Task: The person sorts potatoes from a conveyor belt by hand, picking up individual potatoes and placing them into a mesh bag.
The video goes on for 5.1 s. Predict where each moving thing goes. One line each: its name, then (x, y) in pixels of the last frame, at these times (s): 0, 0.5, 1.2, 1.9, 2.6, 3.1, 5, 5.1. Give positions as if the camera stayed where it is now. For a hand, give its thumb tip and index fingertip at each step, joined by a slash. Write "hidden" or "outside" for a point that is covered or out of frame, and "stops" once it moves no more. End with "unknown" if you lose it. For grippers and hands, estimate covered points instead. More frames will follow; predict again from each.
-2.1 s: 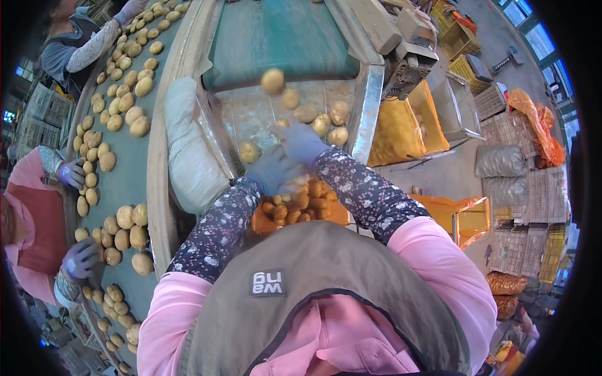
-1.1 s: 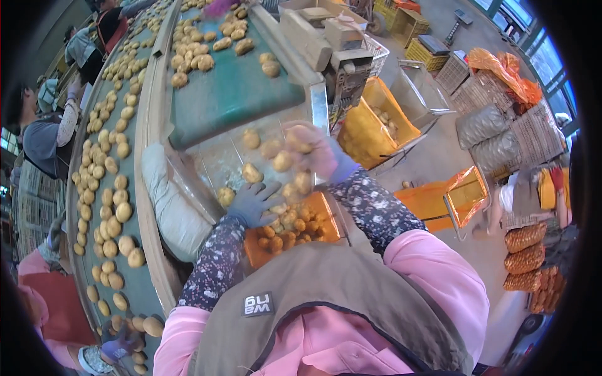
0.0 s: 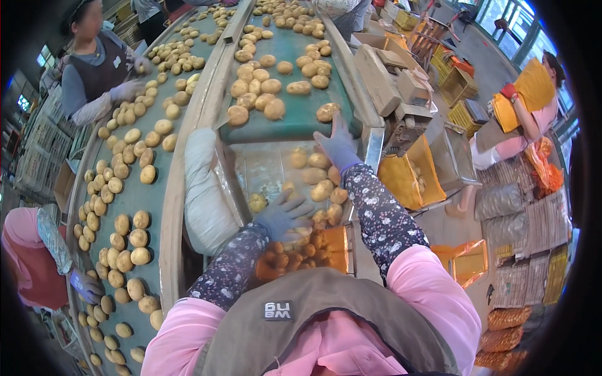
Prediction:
pair of oblong yellow potatoes: hidden hidden (300, 101) (315, 102) (330, 140) (321, 146) (329, 178) (329, 178)
left hand: (299, 235)/(310, 219) (290, 240)/(300, 225) (295, 242)/(303, 229) (304, 228)/(312, 211) (305, 235)/(314, 211) (300, 223)/(309, 201) (301, 238)/(311, 213) (301, 237)/(312, 211)
right hand: (314, 134)/(335, 108) (290, 122)/(301, 102) (294, 128)/(300, 98) (321, 88)/(303, 87) (330, 138)/(319, 126) (310, 159)/(309, 139) (330, 166)/(312, 162) (330, 164)/(313, 161)

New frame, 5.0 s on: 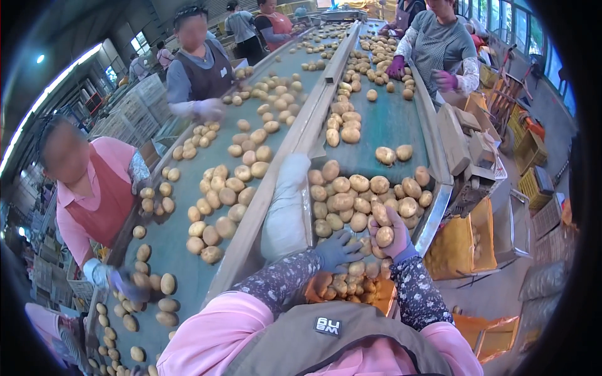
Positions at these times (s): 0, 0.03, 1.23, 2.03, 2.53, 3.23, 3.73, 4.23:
pair of oblong yellow potatoes: (383, 226) (383, 226) (569, 135) hidden hidden hidden hidden hidden
long oval yellow potato: hidden hidden hidden hidden hidden (393, 197) (368, 227) (371, 232)
left hand: (347, 272)/(362, 253) (347, 271)/(363, 252) (344, 270)/(367, 254) (358, 240)/(364, 220) (355, 232)/(364, 214) (359, 254)/(370, 223) (358, 271)/(363, 240) (347, 245)/(351, 224)

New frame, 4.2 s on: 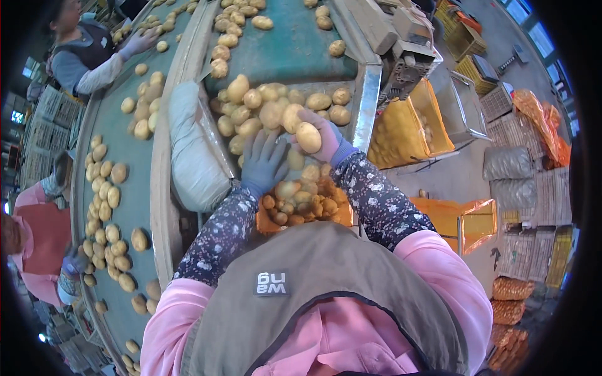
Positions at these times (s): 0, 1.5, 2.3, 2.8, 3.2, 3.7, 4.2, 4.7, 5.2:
long oval yellow potato: (309, 137) (424, 46) (401, 109) (486, 138) hidden hidden hidden hidden hidden
oval tan potato: hidden hidden hidden hidden hidden (254, 129) (286, 123) hidden hidden
left hand: (286, 160)/(281, 134) (291, 182)/(303, 161) (291, 186)/(309, 165) (297, 185)/(318, 163) (293, 183)/(315, 159) (291, 192)/(300, 176) (292, 179)/(307, 167) (294, 200)/(289, 194) (279, 178)/(291, 173)
right hand: (298, 122)/(295, 108) (435, 21)/(413, 17) (405, 92)/(391, 87) (479, 135)/(481, 135) (317, 98)/(311, 86) (256, 140)/(247, 119) (280, 120)/(271, 108) (241, 149)/(227, 129) (249, 131)/(240, 117)

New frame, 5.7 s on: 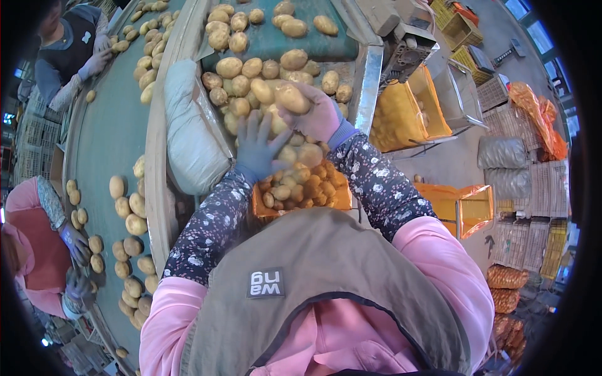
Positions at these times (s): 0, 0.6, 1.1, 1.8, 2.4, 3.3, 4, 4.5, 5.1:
large oval yellow potato: (293, 98) hidden hidden (309, 95) (563, 106) hidden hidden hidden hidden
left hand: (287, 162)/(293, 135) (288, 144)/(274, 116) (286, 158)/(277, 127) (282, 165)/(294, 141) (288, 170)/(298, 144) (289, 140)/(282, 117) (280, 132)/(264, 111) (288, 162)/(288, 144) (275, 142)/(282, 125)
right hand: (287, 111)/(282, 86) (298, 131)/(299, 106) (277, 121)/(267, 105) (314, 83)/(293, 78) unknown

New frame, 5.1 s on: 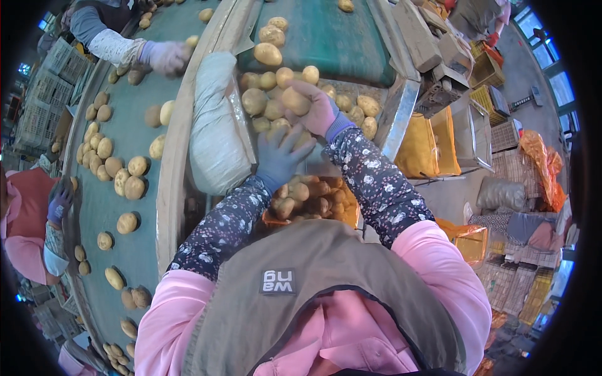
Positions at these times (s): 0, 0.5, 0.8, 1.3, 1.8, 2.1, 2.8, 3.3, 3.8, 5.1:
pair of round yellow potatoes: (295, 101) (312, 149) (306, 137) (322, 132) (322, 121) (331, 123) (439, 166) (499, 133) hidden hidden
oval brownish potato: hidden hidden hidden (265, 97) (287, 108) (308, 117) hidden hidden hidden hidden
left hand: (300, 156)/(310, 141) (286, 133)/(277, 114) (286, 123)/(271, 105) (277, 107)/(252, 97) (297, 118)/(273, 93) (306, 146)/(295, 107) (305, 169)/(329, 157) (303, 175)/(321, 161) (294, 181)/(306, 168) (299, 163)/(319, 153)
right hand: (300, 87)/(287, 84) (307, 152)/(296, 140) (301, 147)/(295, 129) (325, 115)/(311, 118) (325, 110)/(314, 107) (336, 108)/(318, 106) (430, 163)/(436, 156) (497, 129)/(504, 130) (305, 147)/(305, 118) (277, 211)/(273, 202)

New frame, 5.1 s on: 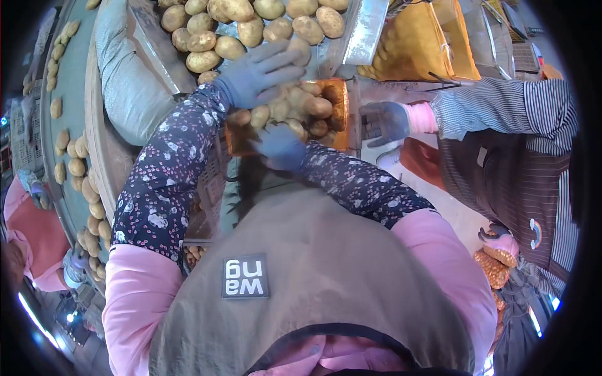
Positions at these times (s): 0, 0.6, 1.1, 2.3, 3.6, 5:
empty orange mesh bag on metal stand: hidden (404, 231) (405, 248) (396, 219) (399, 201) (300, 132)
left hand: (275, 89)/(302, 69) (281, 105)/(302, 92) (298, 105)/(316, 93) (304, 95)/(321, 84) (321, 93)/(337, 86) (303, 97)/(319, 89)
right hand: (261, 156)/(252, 145) (355, 228)/(358, 214) (385, 264)/(400, 263) (391, 221)/(390, 227) (418, 180)/(415, 184) (216, 151)/(218, 140)

